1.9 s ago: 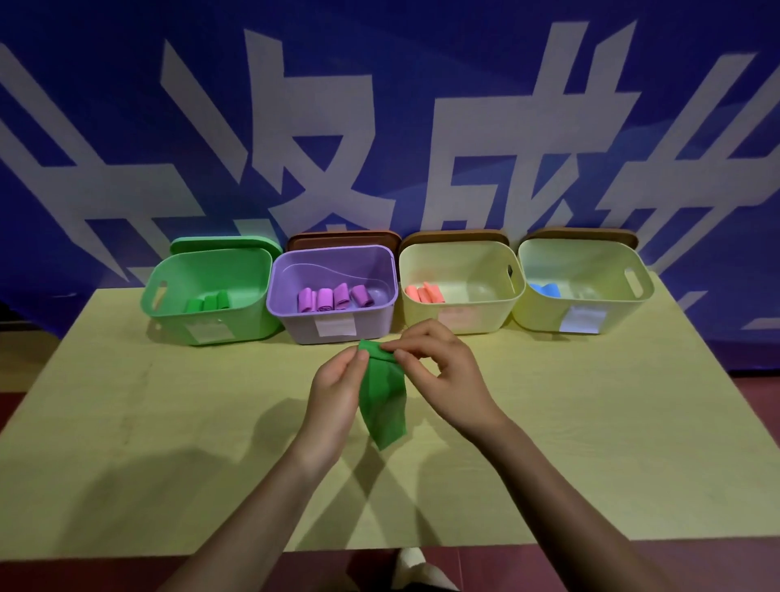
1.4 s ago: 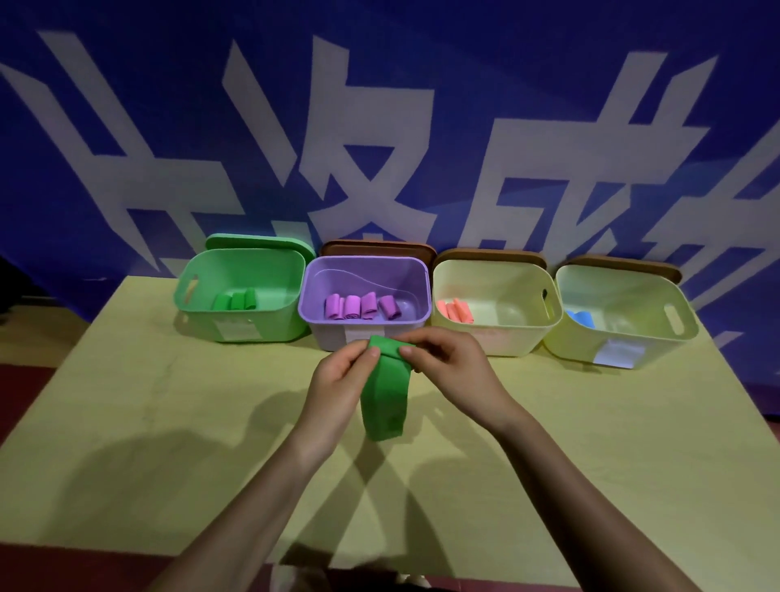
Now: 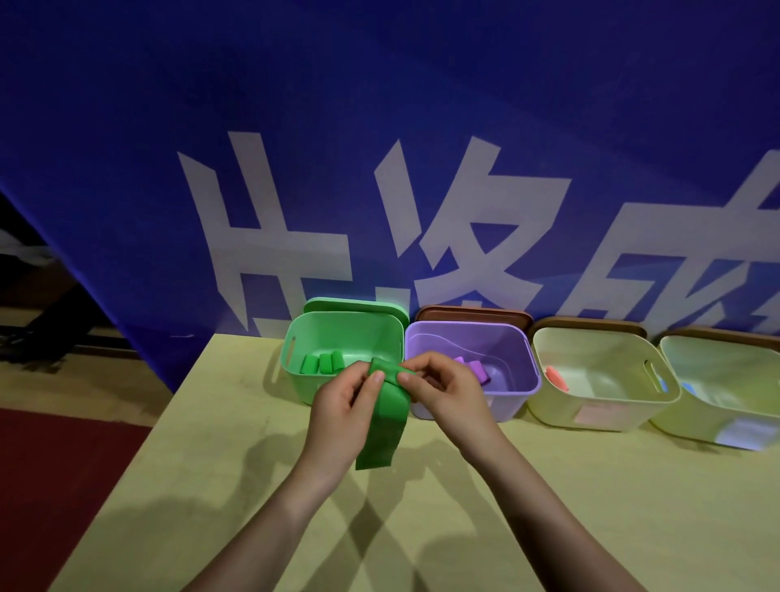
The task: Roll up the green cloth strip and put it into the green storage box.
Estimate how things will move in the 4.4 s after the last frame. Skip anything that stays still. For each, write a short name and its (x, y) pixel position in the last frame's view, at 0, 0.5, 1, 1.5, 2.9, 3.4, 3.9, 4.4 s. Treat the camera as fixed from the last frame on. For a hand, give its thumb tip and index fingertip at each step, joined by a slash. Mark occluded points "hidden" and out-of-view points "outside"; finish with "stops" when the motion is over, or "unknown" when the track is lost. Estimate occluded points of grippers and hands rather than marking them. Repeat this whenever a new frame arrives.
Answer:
green cloth strip: (385, 413) (403, 461) (419, 466) (378, 442) (237, 490) (260, 483) (304, 454) (325, 437)
left hand: (382, 368)/(379, 393) (389, 385)/(413, 383) (409, 383)/(426, 388) (373, 385)/(383, 387) (238, 421)/(258, 414) (266, 408)/(280, 421) (294, 378)/(314, 388) (317, 379)/(336, 379)
right hand: (395, 377)/(394, 374) (406, 392)/(412, 388) (432, 396)/(426, 390) (386, 389)/(384, 384) (260, 414)/(249, 403) (279, 410)/(276, 403) (313, 390)/(308, 371) (337, 392)/(326, 384)

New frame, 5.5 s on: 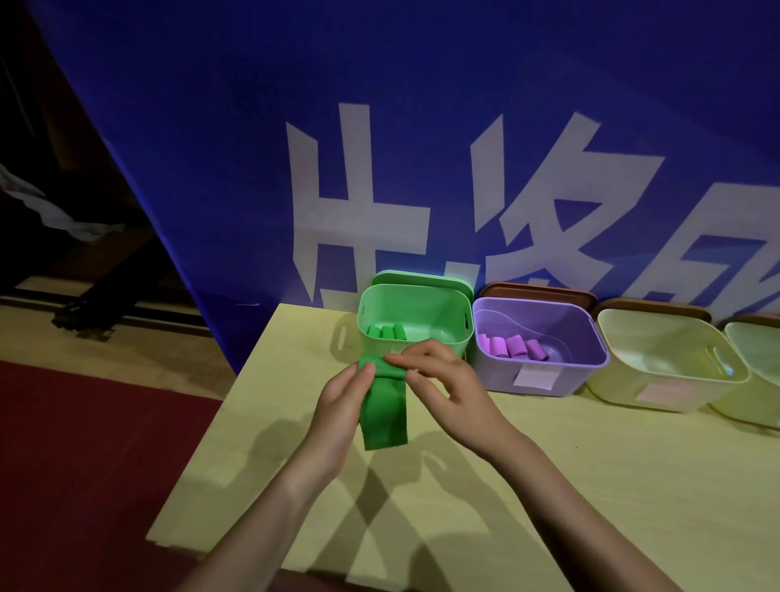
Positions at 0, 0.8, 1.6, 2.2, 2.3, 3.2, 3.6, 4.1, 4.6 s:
green cloth strip: (385, 403) (418, 380) (404, 369) (395, 385) (394, 384) (406, 384) (390, 387) (395, 396) (403, 377)
left hand: (370, 364)/(391, 357) (410, 345)/(431, 349) (391, 347)/(407, 339) (396, 344)/(397, 370) (391, 345)/(400, 364) (401, 361)/(394, 388) (379, 366)/(384, 389) (384, 358)/(399, 378) (394, 354)/(399, 368)
right hand: (405, 370)/(385, 352) (420, 349)/(414, 353) (408, 354)/(406, 336) (407, 357)/(402, 337) (405, 357)/(396, 337) (409, 375)/(412, 357) (399, 373)/(395, 357) (412, 374)/(400, 360) (403, 357)/(400, 353)

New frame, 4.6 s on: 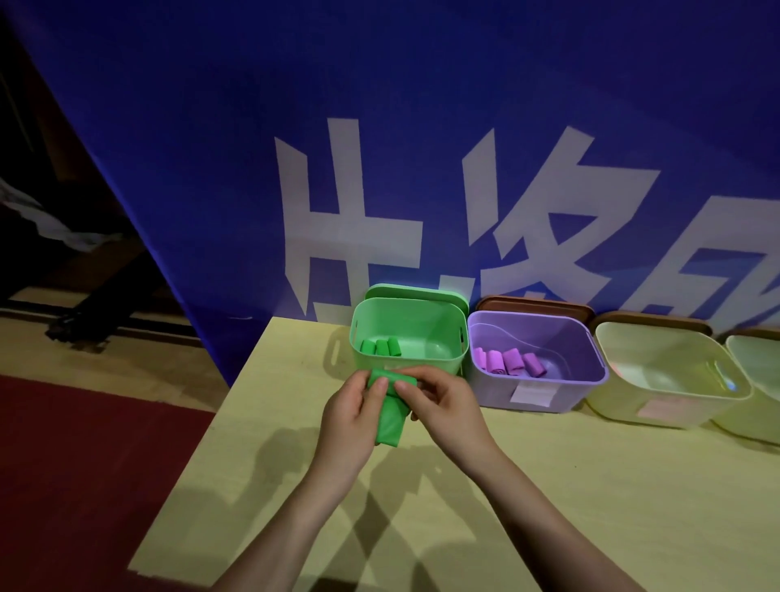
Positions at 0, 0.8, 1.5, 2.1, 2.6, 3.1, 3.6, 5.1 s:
green cloth strip: (391, 403) (405, 406) (371, 387) (389, 392) (389, 390) (386, 378) (394, 372) (421, 332)
left hand: (382, 379)/(387, 394) (403, 384)/(419, 392) (360, 373)/(378, 374) (377, 387)/(386, 395) (375, 387)/(381, 410) (370, 379)/(391, 392) (381, 375)/(400, 382) (415, 320)/(418, 312)
right hand: (391, 382)/(388, 378) (416, 392)/(415, 392) (378, 382)/(367, 362) (390, 393)/(387, 383) (393, 390)/(393, 386) (397, 379)/(389, 367) (407, 374)/(400, 380) (424, 325)/(425, 318)

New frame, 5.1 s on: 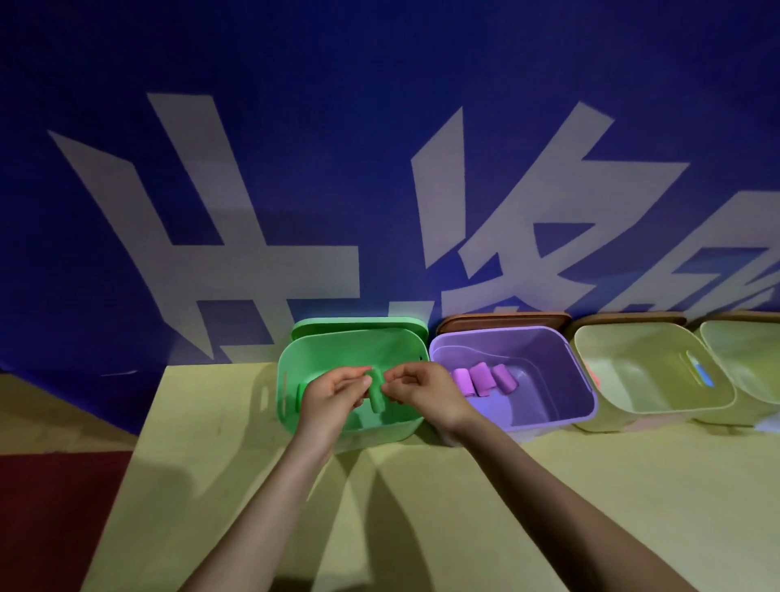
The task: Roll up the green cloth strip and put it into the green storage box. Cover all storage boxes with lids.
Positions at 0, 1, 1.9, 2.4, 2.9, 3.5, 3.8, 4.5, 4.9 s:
green cloth strip: (377, 391) (356, 382) (355, 385) (355, 385) (355, 385) hidden hidden hidden hidden
green plastic lid: (360, 323) (360, 323) (360, 323) (348, 323) (339, 316) (357, 382) (356, 389) (355, 393) (355, 385)
left hand: (367, 382)/(370, 370) (290, 355)/(300, 345) (289, 356)/(299, 347) (279, 366)/(294, 370) (275, 374)/(289, 371) (297, 394)/(296, 385) (293, 408)/(300, 397) (275, 409)/(278, 389) (277, 380)/(280, 376)
right hand: (381, 388)/(382, 381) (363, 377)/(362, 383) (359, 367)/(364, 378) (386, 326)/(390, 314) (382, 298)/(383, 291) (392, 419)/(397, 409) (425, 390)/(436, 371) (423, 391)/(436, 378) (417, 388)/(435, 364)

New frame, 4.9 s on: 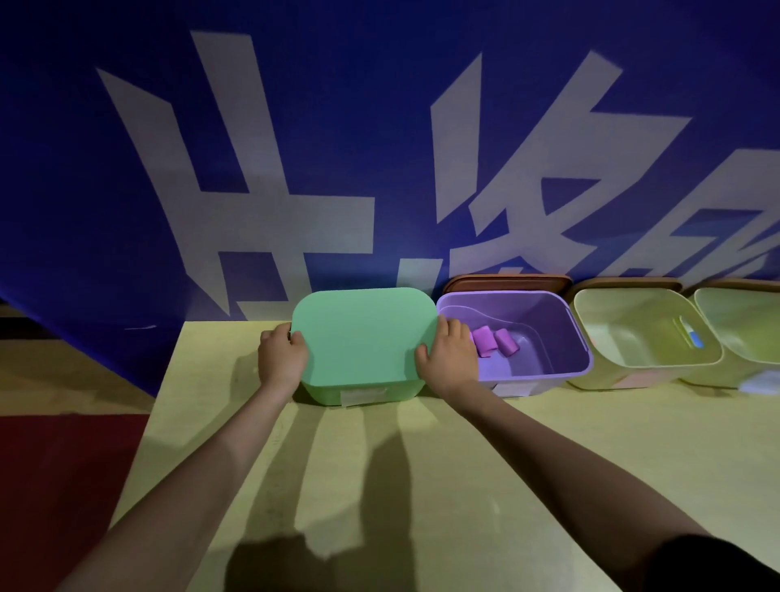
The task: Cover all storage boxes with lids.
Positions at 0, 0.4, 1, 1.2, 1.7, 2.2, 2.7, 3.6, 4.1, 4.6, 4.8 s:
green plastic lid: (364, 337) (363, 338) (361, 343) (363, 342) (373, 337) (347, 340) stops
reddish-brown ridged lid: (507, 282) (507, 282) (507, 282) (507, 282) (507, 282) (509, 280) (502, 284) (534, 295) (521, 335) (516, 334) (512, 335)
left hand: (292, 330)/(294, 329) (297, 306)/(301, 308) (293, 308)/(297, 317) (314, 314)/(312, 304) (348, 327)/(339, 315) (453, 291)/(444, 282) (459, 280)/(455, 281) (467, 288)/(470, 293) (467, 363)/(464, 351) (476, 331)/(472, 313) (467, 338)/(465, 320)
right hand: (423, 340)/(440, 320) (400, 316)/(421, 288) (397, 321)/(418, 293) (402, 319)/(418, 293) (433, 335)/(429, 323) (570, 293)/(570, 282) (561, 279)/(556, 281) (600, 300)/(606, 299) (572, 389)/(575, 384) (545, 333)/(547, 311) (537, 331)/(540, 306)

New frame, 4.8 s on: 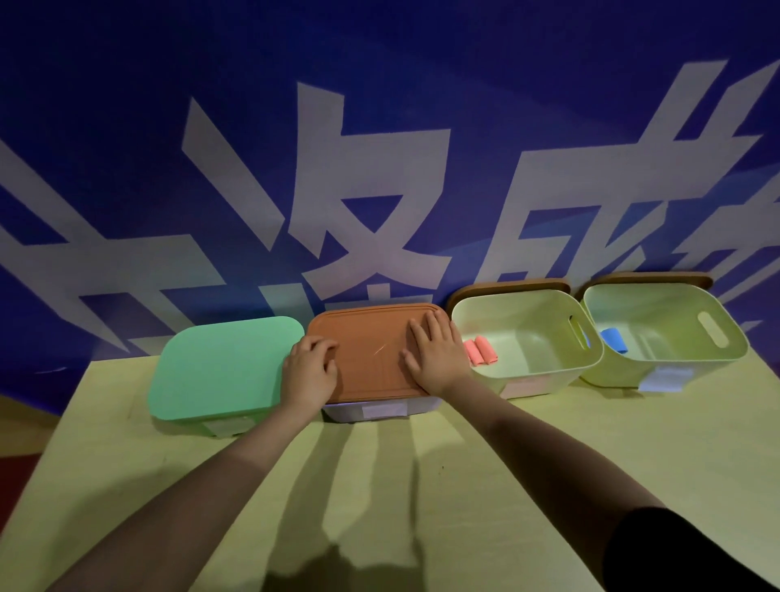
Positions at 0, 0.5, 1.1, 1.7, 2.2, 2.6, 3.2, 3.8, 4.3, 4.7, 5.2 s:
smooth brown lid: (508, 286) (508, 286) (508, 286) (508, 286) (508, 286) (508, 286) (509, 289) (524, 273) (543, 317) (535, 333) (530, 337)
left hand: (330, 359)/(332, 340) (338, 348)/(336, 342) (357, 341)/(340, 321) (361, 342)/(343, 318) (364, 345)/(347, 317) (386, 323)/(372, 300) (476, 303)/(464, 287) (467, 273)/(458, 275) (490, 318)/(492, 311) (488, 344)/(476, 319) (473, 325)/(457, 306)
right hand: (401, 346)/(414, 319) (402, 345)/(413, 316) (399, 353)/(413, 320) (389, 340)/(419, 304) (390, 338)/(420, 304) (435, 307)/(442, 288) (540, 289)/(541, 284) (564, 254)/(569, 256) (604, 327)/(598, 324) (580, 378)/(581, 369) (572, 336)/(572, 339)

